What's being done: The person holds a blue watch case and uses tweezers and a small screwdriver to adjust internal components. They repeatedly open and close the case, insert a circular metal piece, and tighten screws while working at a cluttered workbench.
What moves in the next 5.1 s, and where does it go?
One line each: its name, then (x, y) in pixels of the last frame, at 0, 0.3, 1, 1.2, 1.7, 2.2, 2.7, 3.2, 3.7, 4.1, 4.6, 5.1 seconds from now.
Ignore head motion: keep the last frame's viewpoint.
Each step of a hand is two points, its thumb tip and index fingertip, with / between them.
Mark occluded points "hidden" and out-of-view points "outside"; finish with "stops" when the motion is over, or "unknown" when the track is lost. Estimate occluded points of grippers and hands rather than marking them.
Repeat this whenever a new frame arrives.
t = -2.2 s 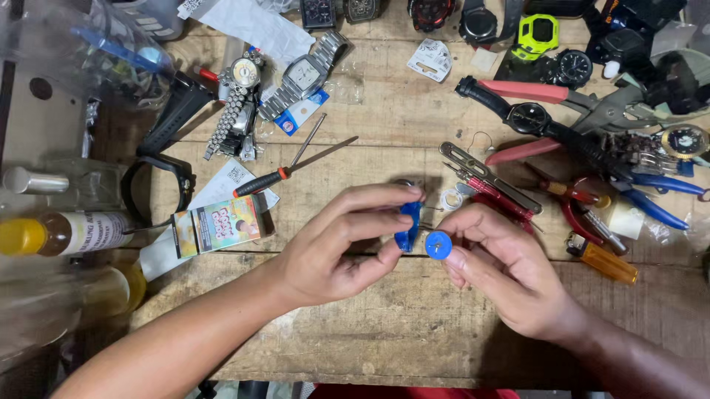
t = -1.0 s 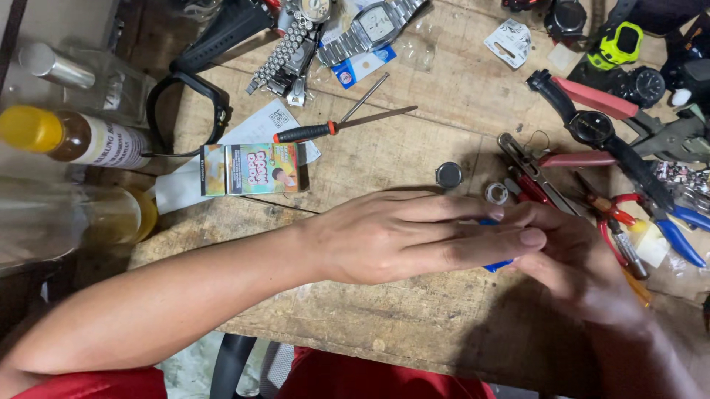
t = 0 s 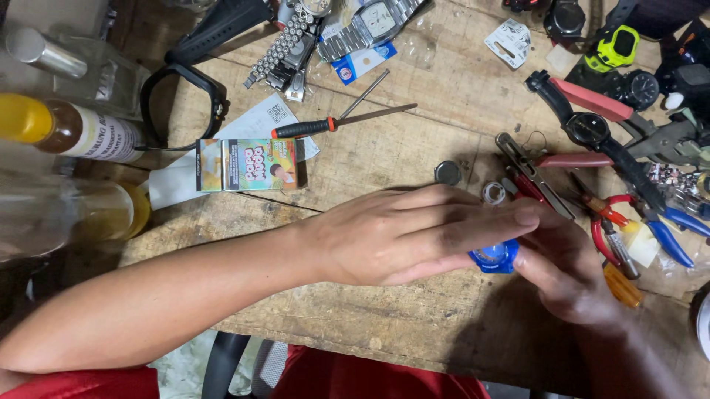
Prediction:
blue watch case: (494, 254) (493, 243) (487, 212) (483, 215) (485, 209) (483, 211) (484, 212) (483, 211) (478, 203) (472, 199) (459, 176) (468, 189)
watch movement with blue dial: hidden (487, 240) hidden hidden hidden (484, 213) (484, 213) (483, 212) (477, 202) (471, 199) (458, 176) (467, 189)
left hand: (470, 263)/(506, 233) (485, 274)/(507, 206) (474, 238)/(490, 191) (474, 245)/(490, 195) (475, 236)/(498, 192) (469, 214)/(497, 196) (467, 207)/(495, 195) (463, 216)/(496, 196) (468, 204)/(498, 177) (466, 201)/(496, 182) (456, 179)/(482, 159) (460, 195)/(491, 168)
right hand: (507, 252)/(491, 230) (507, 247)/(500, 237) (501, 235)/(507, 215) (493, 234)/(502, 215) (489, 229)/(511, 217) (489, 228)/(503, 209) (491, 223)/(498, 210) (494, 225)/(498, 208) (507, 229)/(515, 198) (514, 220)/(521, 198) (518, 194)/(524, 194) (488, 205)/(501, 204)

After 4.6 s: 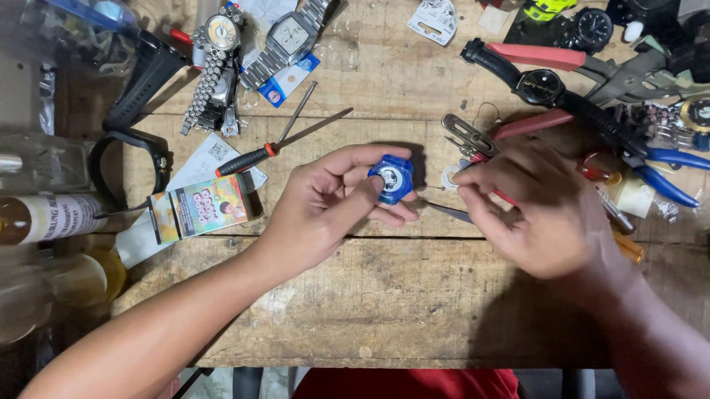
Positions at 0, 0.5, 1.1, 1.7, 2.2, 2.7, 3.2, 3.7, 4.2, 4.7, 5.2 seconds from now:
blue watch case: (390, 180) (401, 192) (400, 197) (401, 198) (404, 201) (405, 200) (406, 202) (406, 201) (411, 206) stops
watch movement with blue dial: (389, 180) (400, 192) (399, 198) (401, 199) (403, 202) (405, 200) (405, 201) (405, 201) (409, 206) stops
left hand: (386, 185)/(412, 157) (393, 199)/(420, 165) (395, 209)/(415, 170) (396, 207)/(418, 174) (398, 213)/(420, 177) (399, 210)/(421, 177) (399, 211)/(422, 182) (399, 209)/(424, 180) (404, 212)/(431, 186) stops
right hand: (469, 179)/(472, 179) (443, 196)/(454, 193) (457, 205)/(458, 203) (451, 207)/(453, 201) (439, 215)/(449, 208) (436, 219)/(448, 215) (435, 217)/(448, 214) (434, 225)/(456, 222) (432, 235)/(456, 232) stops

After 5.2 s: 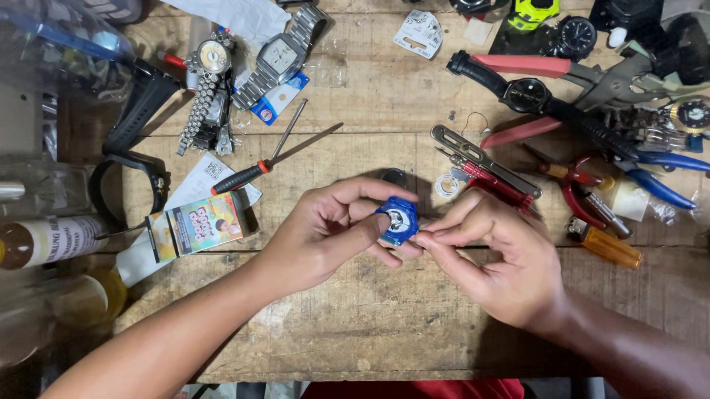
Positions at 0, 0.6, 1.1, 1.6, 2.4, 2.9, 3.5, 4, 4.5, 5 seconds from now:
blue watch case: (397, 221) (396, 222) (398, 222) (402, 223) (400, 222) (400, 223) (398, 224) (397, 225) (400, 230) (404, 245)
left hand: (390, 223)/(417, 201) (391, 222)/(417, 202) (393, 218)/(418, 203) (394, 222)/(421, 202) (395, 222)/(420, 202) (395, 221)/(420, 203) (397, 221)/(421, 206) (397, 227)/(422, 207) (403, 234)/(425, 213) (403, 247)/(423, 230)
right hand: (422, 248)/(440, 245) (422, 251)/(437, 248) (421, 248)/(438, 248) (428, 250)/(443, 244) (422, 250)/(435, 240) (423, 251)/(437, 246) (423, 253)/(439, 245) (419, 252)/(439, 240) (420, 254)/(430, 228) (428, 263)/(433, 239)

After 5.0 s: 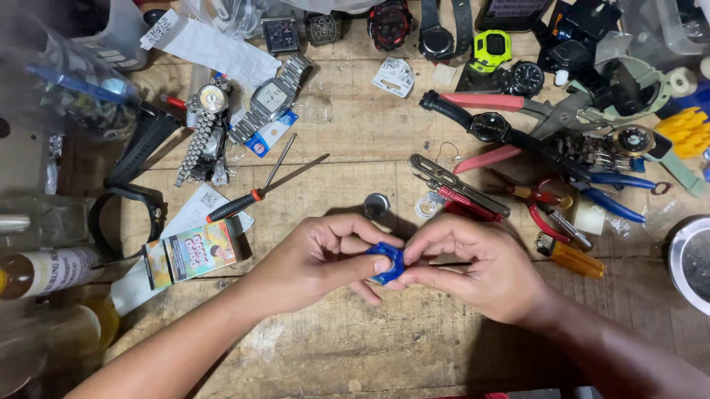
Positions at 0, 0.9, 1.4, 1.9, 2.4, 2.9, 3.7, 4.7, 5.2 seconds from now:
blue watch case: (385, 263) (388, 269) (388, 265) (387, 270) (387, 266) (384, 269) (382, 265) (347, 215) (335, 203)
watch movement with blue dial: hidden hidden (388, 266) (387, 270) (386, 266) (385, 269) (383, 265) (347, 215) (335, 203)
left hand: (384, 265)/(402, 249) (392, 277)/(405, 262) (389, 287)/(408, 254) (391, 297)/(414, 255) (392, 293)/(414, 249) (391, 295)/(417, 251) (390, 296)/(412, 252) (370, 245)/(381, 194) (361, 224)/(361, 183)
right hand: (408, 279)/(411, 257) (403, 295)/(388, 263) (399, 292)/(386, 261) (399, 292)/(384, 264) (398, 287)/(385, 261) (397, 287)/(381, 260) (399, 288)/(392, 256) (423, 227)/(421, 219) (419, 222)/(417, 215)

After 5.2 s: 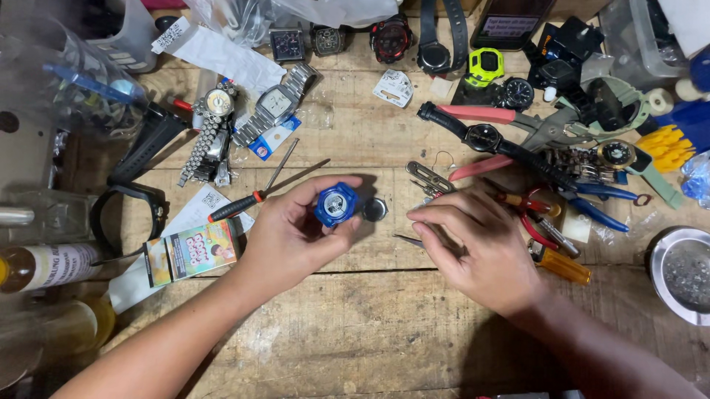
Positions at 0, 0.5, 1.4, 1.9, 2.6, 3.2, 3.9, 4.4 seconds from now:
left hand: (360, 226)/(361, 187) (360, 225)/(360, 191) (363, 229)/(362, 195) (360, 230)/(362, 196) (356, 235)/(361, 198) stops
right hand: (415, 226)/(414, 219) (413, 229)/(411, 223) (409, 232)/(407, 224) (408, 234)/(406, 226) (408, 239)/(405, 231) (416, 231)/(411, 224) (432, 219)/(425, 217) (419, 228)/(412, 224)

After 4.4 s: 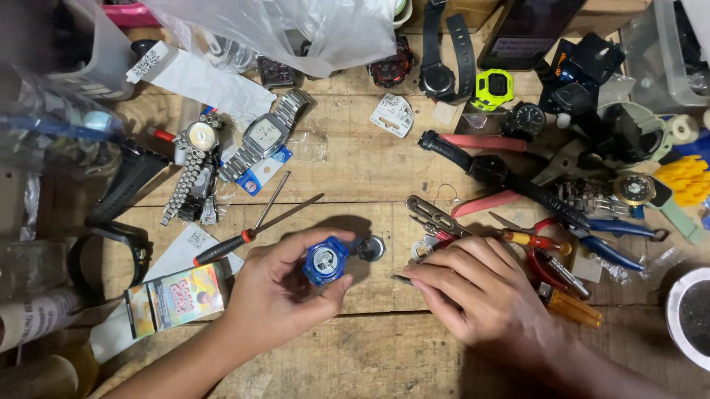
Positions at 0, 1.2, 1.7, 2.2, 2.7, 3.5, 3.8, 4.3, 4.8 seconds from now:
white plastic spacer ring: (422, 252) (422, 252) (422, 252) (422, 252) (422, 252) (422, 252) (422, 252) (399, 263) (337, 256)
left hand: (349, 284)/(351, 243) (351, 286)/(353, 245) (351, 286)/(353, 245) (352, 286)/(353, 247) (352, 287)/(354, 246) (341, 273)/(343, 228) (346, 273)/(346, 222) (347, 277)/(345, 230) (343, 280)/(345, 228)
right hand: (417, 277)/(409, 272) (411, 282)/(405, 276) (408, 282)/(403, 277) (405, 284)/(400, 278) (406, 284)/(400, 277) (419, 255)/(407, 250) (420, 263)/(415, 243) (391, 272)/(399, 250) (329, 272)/(338, 244)

